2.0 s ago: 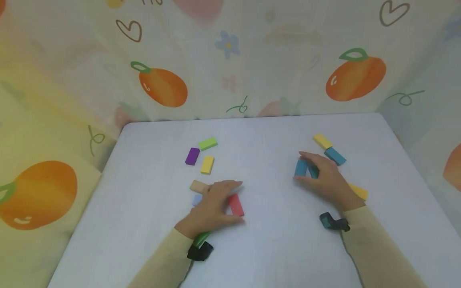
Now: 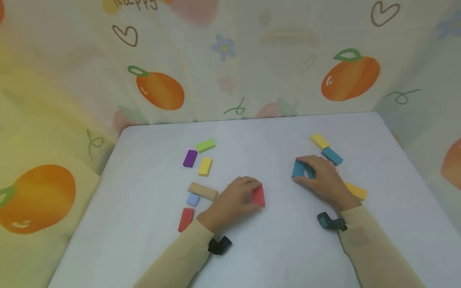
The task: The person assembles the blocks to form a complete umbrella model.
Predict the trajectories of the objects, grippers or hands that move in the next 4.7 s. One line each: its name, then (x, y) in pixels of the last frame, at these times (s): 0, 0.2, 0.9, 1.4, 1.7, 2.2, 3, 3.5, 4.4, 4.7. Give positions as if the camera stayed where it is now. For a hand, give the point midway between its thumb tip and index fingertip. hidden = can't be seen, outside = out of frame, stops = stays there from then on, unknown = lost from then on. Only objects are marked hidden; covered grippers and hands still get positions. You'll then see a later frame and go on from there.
blue block: (298, 169) (298, 168) (298, 169) (296, 167) (292, 167) (274, 164) (263, 169) (262, 171) stops
right hand: (291, 168) (291, 168) (290, 168) (289, 168) (284, 167) (268, 162) (258, 165) (257, 167) stops

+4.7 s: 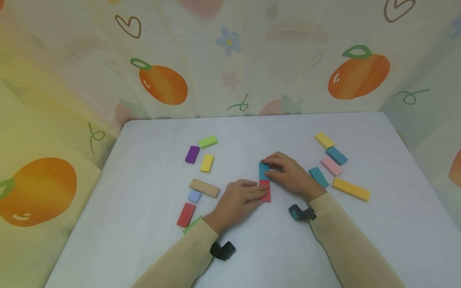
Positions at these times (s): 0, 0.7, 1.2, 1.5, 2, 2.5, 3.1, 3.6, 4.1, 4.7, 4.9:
coral red block: (265, 191) (265, 191) (267, 198) (267, 198) (267, 198) (267, 198) (267, 201) (267, 206) stops
blue block: (264, 171) (265, 172) (265, 177) (265, 176) (265, 176) (265, 176) (265, 179) (265, 183) stops
teal block: (318, 177) (318, 177) (318, 177) (318, 177) (318, 177) (317, 170) (305, 167) (282, 165) (265, 162) stops
left hand: (262, 195) (262, 195) (263, 199) (264, 196) (265, 196) (265, 196) (265, 199) (265, 204) stops
right hand: (258, 168) (258, 168) (259, 170) (264, 163) (299, 168) (307, 172) (299, 168) (277, 162) (260, 159) (258, 162) (258, 162)

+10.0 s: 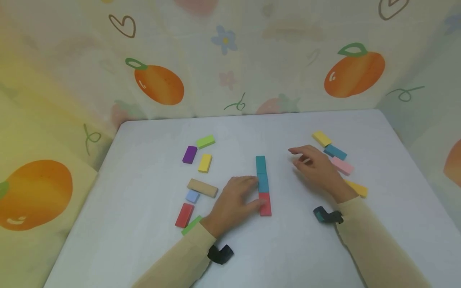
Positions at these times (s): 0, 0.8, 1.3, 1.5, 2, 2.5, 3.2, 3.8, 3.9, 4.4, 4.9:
long yellow block: (355, 188) (346, 186) (332, 180) (324, 176) (300, 165) (287, 155) (276, 149) (272, 149) stops
right hand: (287, 156) (335, 183) (323, 181) (316, 177) (294, 165) (281, 156) (269, 150) (266, 150) stops

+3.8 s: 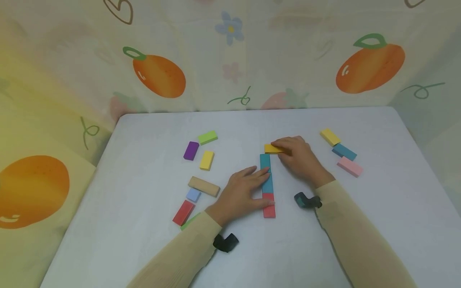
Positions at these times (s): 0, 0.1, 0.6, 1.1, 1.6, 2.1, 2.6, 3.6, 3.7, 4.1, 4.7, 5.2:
long natural wood block: (204, 186) (204, 186) (204, 186) (204, 186) (204, 186) (204, 186) (204, 186) (205, 186) (207, 185) (208, 184) (210, 171) (227, 159)

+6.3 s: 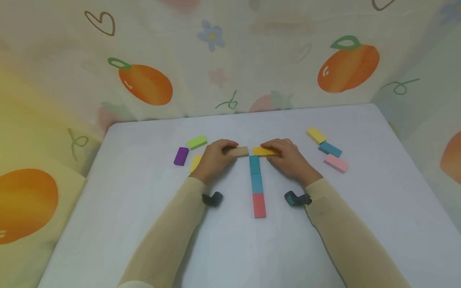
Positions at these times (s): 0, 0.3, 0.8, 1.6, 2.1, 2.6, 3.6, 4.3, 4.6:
left hand: (232, 151) (231, 151) (235, 151) (236, 151) (236, 151) (236, 151) (193, 142) (182, 144) (187, 154)

